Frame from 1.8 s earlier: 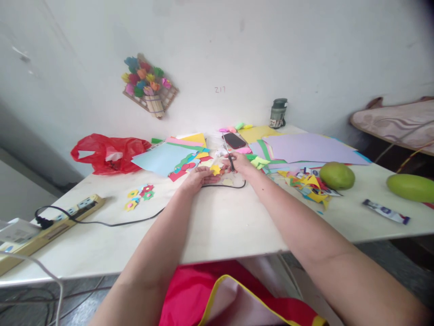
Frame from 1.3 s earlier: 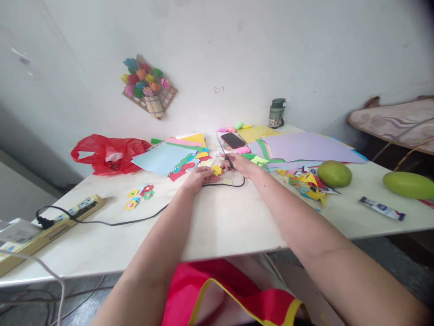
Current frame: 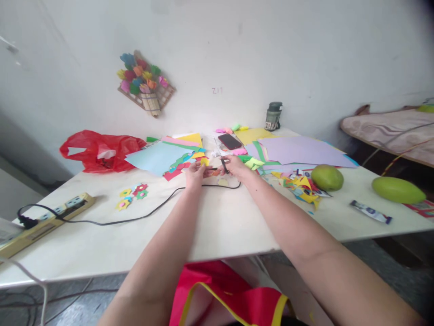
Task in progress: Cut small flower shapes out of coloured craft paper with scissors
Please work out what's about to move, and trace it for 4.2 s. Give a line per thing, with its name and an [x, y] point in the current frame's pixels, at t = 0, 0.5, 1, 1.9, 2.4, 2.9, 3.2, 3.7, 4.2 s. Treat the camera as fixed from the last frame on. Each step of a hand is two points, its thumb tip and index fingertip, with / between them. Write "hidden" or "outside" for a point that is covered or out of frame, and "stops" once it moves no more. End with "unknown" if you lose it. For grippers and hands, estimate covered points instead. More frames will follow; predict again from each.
small yellow paper piece: [205, 162] [201, 163] [203, 162] [204, 162] [212, 166] stops
left hand: [208, 162]/[203, 164] [206, 163]/[202, 165] [208, 164]/[205, 165] [208, 163]/[206, 164] [215, 169]/[214, 171] [218, 171]/[215, 174] [218, 171]/[215, 174] [217, 171]/[214, 174] [217, 169]/[210, 172]
right hand: [218, 168]/[218, 160] [218, 163]/[218, 158] [213, 168]/[215, 164] [215, 170]/[218, 169] [218, 167]/[221, 160] stops

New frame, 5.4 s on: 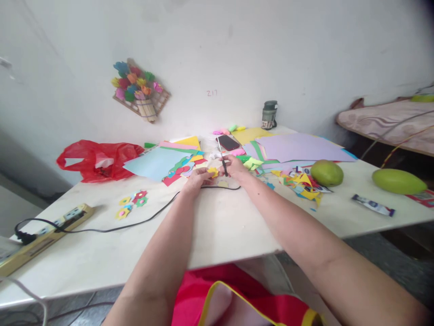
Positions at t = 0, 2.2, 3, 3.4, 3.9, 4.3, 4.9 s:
black-handled scissors: [223, 162] hidden [221, 171] stops

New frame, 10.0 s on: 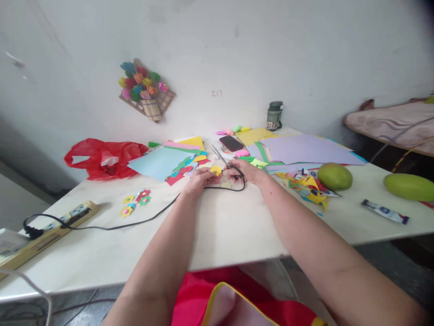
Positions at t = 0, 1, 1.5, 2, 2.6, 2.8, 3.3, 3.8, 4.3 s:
black-handled scissors: [226, 164] [226, 160] [227, 161] [225, 161] [222, 170] stops
right hand: [223, 172]/[227, 171] [223, 172]/[223, 163] [223, 172]/[224, 164] [221, 173]/[222, 164] [216, 177]/[221, 176] stops

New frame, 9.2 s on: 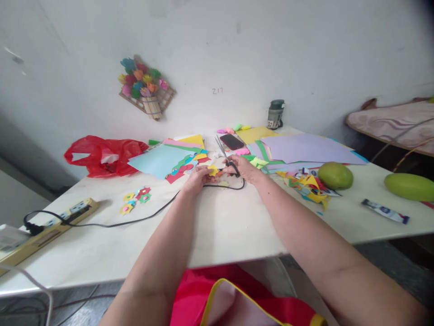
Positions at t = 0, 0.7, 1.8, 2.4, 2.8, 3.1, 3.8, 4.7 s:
black-handled scissors: [227, 160] [226, 159] [225, 160] [228, 160] [223, 166] stops
right hand: [221, 171]/[224, 164] [222, 170]/[223, 161] [221, 171]/[222, 163] [221, 168]/[224, 161] [216, 177]/[220, 171] [215, 177]/[220, 175] [218, 179]/[222, 172] [217, 180]/[221, 171]

